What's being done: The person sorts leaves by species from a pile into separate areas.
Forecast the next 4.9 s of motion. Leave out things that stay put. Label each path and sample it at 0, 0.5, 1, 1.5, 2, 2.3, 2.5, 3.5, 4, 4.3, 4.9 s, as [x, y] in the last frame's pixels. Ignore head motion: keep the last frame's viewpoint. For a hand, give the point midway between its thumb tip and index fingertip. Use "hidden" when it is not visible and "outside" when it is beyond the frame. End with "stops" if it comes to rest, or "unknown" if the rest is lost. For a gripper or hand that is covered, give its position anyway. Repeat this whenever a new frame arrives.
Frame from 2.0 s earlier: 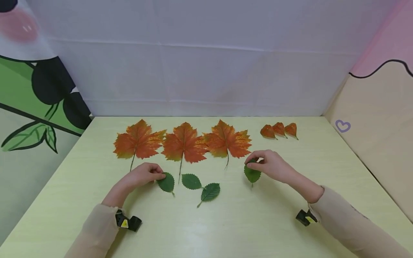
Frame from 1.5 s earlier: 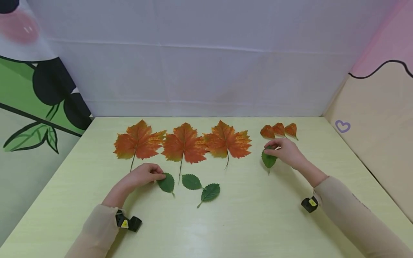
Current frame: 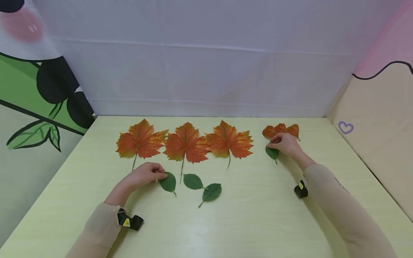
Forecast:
small green leaf: [212, 192] [212, 192] [212, 192] [212, 192] [212, 192] [212, 192] [213, 193] [214, 195] [218, 193] [228, 191] [249, 181]
right hand: [263, 144] [267, 142] [253, 157] [233, 175] [216, 187] [214, 190] [214, 191] [216, 187] [218, 183] [227, 180] [245, 169]

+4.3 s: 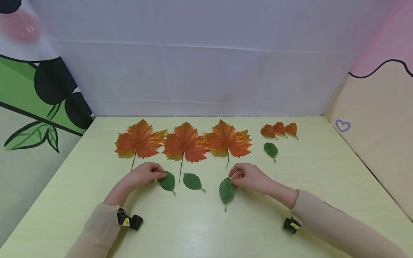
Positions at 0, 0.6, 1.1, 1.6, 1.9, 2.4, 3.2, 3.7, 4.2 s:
small green leaf: [226, 190] [248, 179] [267, 162] [282, 151] [286, 148] stops
right hand: [226, 179] [244, 168] [263, 152] [277, 143] [281, 140] [280, 140] [280, 141] [271, 147] [255, 161]

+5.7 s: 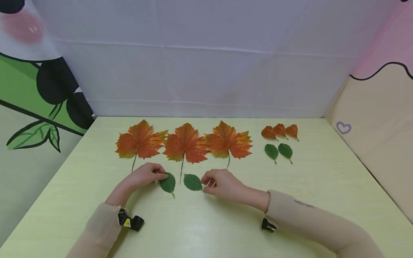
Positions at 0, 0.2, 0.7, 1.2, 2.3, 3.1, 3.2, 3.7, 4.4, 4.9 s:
small green leaf: [193, 182] [193, 182] [193, 182] [193, 181] [205, 182] [236, 176] [241, 175] [260, 162] [284, 153] [293, 150]
right hand: [197, 187] [192, 187] [187, 185] [190, 183] [207, 180] [236, 172] [240, 170] [260, 160] [284, 151] [294, 147]

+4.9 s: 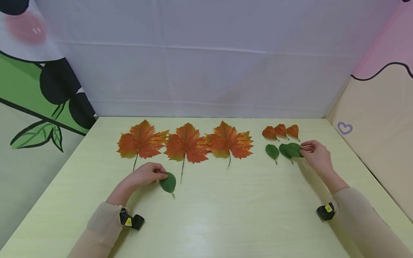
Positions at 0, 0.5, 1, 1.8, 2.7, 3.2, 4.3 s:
small green leaf: [168, 182] [166, 182] [165, 179] [181, 171] [210, 171] [225, 179] [256, 180]
left hand: [162, 176] [160, 175] [159, 171] [173, 165] [200, 165] [218, 168] [250, 173]

